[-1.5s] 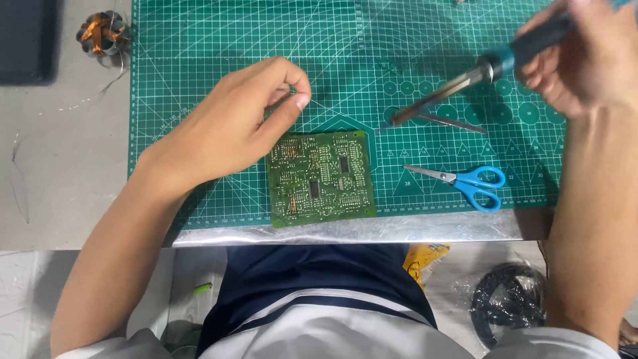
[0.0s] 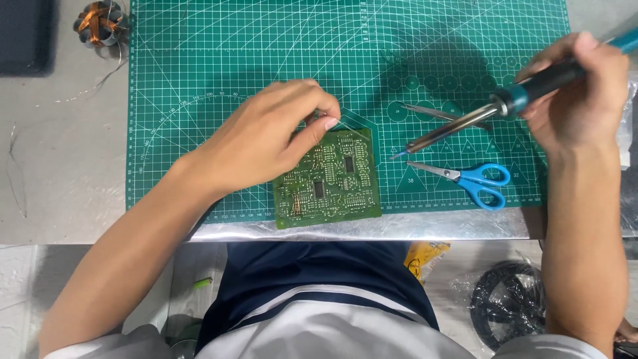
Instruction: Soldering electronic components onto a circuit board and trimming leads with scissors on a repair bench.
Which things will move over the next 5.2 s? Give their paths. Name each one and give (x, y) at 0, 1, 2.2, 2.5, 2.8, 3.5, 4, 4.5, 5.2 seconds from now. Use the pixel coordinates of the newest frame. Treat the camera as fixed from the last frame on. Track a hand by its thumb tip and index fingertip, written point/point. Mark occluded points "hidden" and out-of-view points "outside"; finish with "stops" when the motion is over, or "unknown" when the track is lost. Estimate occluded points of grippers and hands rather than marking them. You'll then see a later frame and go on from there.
teal and black soldering iron: (518, 98) (480, 81) (476, 82) (477, 82) (478, 82) (479, 81) (486, 78) (490, 75) (491, 73)
short piece of solder wire: (349, 129) (350, 140) (352, 141) stops
left hand: (329, 124)/(329, 124) (331, 140)/(330, 143) (333, 136)/(329, 142) (334, 138)/(332, 141) (335, 137)/(333, 141) (337, 137)/(333, 143) (339, 139)/(336, 143) stops
right hand: (578, 39)/(543, 66) (514, 28)/(512, 56) (513, 30)/(511, 56) (513, 30)/(513, 54) (513, 30)/(514, 56) (513, 32)/(504, 59) stops

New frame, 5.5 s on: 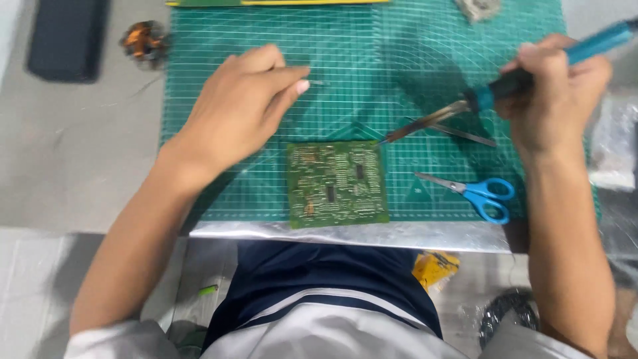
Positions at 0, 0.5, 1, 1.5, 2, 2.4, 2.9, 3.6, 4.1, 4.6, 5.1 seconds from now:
teal and black soldering iron: (503, 87) (501, 88) (498, 98) (486, 102) (480, 104) stops
short piece of solder wire: (318, 83) (264, 54) stops
left hand: (306, 91)/(306, 71) (269, 132)/(262, 121) (337, 137)/(340, 135) (346, 145)/(342, 152) (349, 149)/(339, 159) (344, 154)/(334, 164) stops
right hand: (527, 49)/(537, 59) (538, 49)/(539, 69) (525, 53)/(524, 82) (519, 57)/(516, 81) stops

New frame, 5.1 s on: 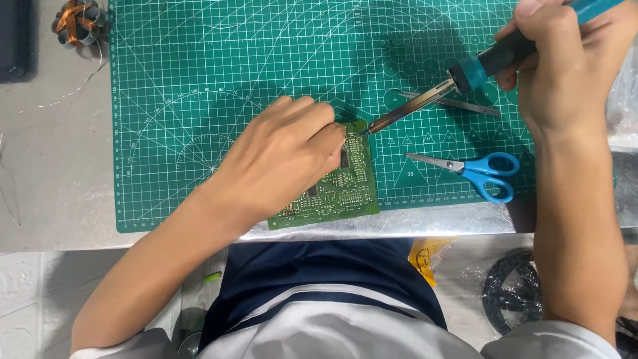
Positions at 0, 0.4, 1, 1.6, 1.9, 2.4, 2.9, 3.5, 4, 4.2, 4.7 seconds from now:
teal and black soldering iron: (480, 68) (482, 66) (479, 68) (480, 67) (487, 63) (491, 61) (480, 65) stops
right hand: (524, 8)/(525, 35) (527, 8)/(528, 43) (523, 10)/(528, 40) (526, 11)/(532, 38) (537, 7)/(525, 37) (541, 4)/(530, 35) (521, 6)/(528, 27) (522, 9)/(523, 36) (523, 8)/(532, 29) (521, 7)/(531, 22) (524, 9)/(512, 38)

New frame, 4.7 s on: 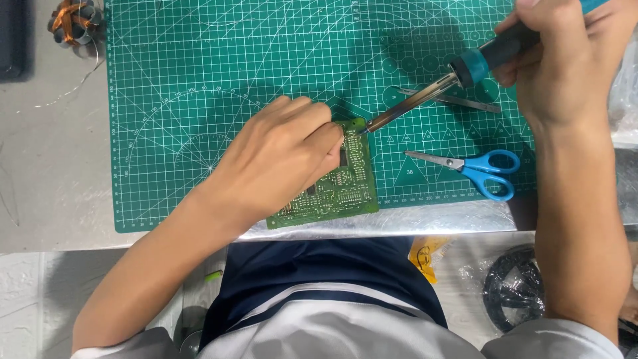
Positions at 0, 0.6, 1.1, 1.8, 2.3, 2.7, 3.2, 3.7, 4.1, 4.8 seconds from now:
teal and black soldering iron: (481, 61) (520, 37) (523, 34) outside outside hidden hidden hidden hidden hidden
blue-handled scissors: (469, 167) (469, 167) (469, 167) (469, 167) (469, 167) (469, 167) (469, 167) (467, 167) (472, 181) (428, 192)
left hand: (326, 135)/(311, 156) (328, 138)/(314, 154) (325, 135)/(312, 154) (334, 146)/(342, 139) (326, 148)/(337, 141) (320, 147)/(333, 137) (321, 149)/(328, 140) (322, 142)/(328, 145) (320, 147)/(335, 139) (324, 145)/(337, 143)
right hand: (524, 5)/(513, 34) outside/(558, 9) outside/(564, 4) outside outside outside outside (495, 195)/(483, 157) (491, 207)/(485, 172) (438, 228)/(424, 196)

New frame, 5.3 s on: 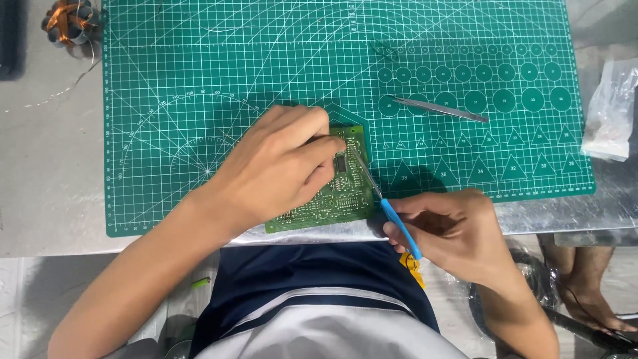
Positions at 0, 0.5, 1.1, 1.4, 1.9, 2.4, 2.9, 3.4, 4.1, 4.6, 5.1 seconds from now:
blue-handled scissors: (385, 203) (384, 200) (403, 198) (461, 145) (410, 208) (389, 205) (387, 198) (388, 196) (393, 188) stops
left hand: (328, 152)/(337, 149) (329, 148)/(339, 145) (346, 171)/(340, 130) (344, 236)/(346, 133) (344, 179)/(340, 129) (341, 144)/(342, 142) (346, 142)/(341, 143) stops
right hand: (387, 232)/(386, 212) (389, 229)/(385, 212) (419, 228)/(410, 200) (494, 165)/(466, 127) (412, 237)/(405, 203) (394, 224)/(387, 215) (389, 218)/(382, 213) (392, 215)/(382, 211) (399, 198)/(395, 209) stops

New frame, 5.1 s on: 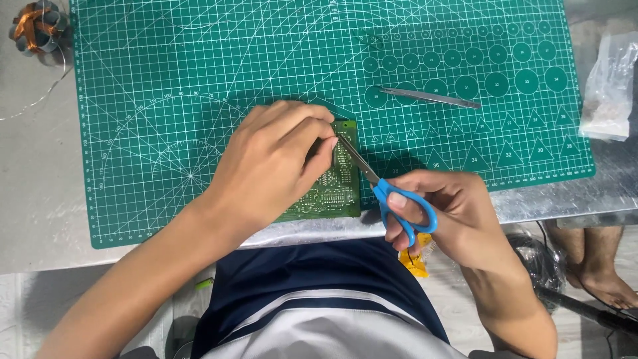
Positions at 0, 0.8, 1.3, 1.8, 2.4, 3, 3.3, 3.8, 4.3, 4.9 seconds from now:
blue-handled scissors: (381, 186) (384, 196) (445, 169) (448, 163) hidden hidden hidden hidden (446, 157) (446, 157)
small green circuit board: (308, 171) (309, 169) (305, 169) (318, 168) (324, 181) (329, 184) (330, 185) (326, 183) (335, 205) (326, 194)
left hand: (333, 140)/(325, 137) (329, 136)/(325, 136) (326, 180)/(329, 120) (343, 230)/(330, 134) (340, 228)/(344, 157) (329, 216)/(348, 161) (328, 211)/(348, 159) (330, 212)/(347, 158) (339, 256)/(346, 184) (353, 261)/(364, 167)
right hand: (389, 197)/(382, 206) (393, 215)/(382, 203) (464, 200)/(456, 164) (436, 176)/(431, 151) (382, 165)/(387, 140) (380, 160)/(387, 146) (380, 156)/(387, 146) (389, 159)/(389, 141) (393, 205)/(387, 167) (384, 185)/(392, 142)

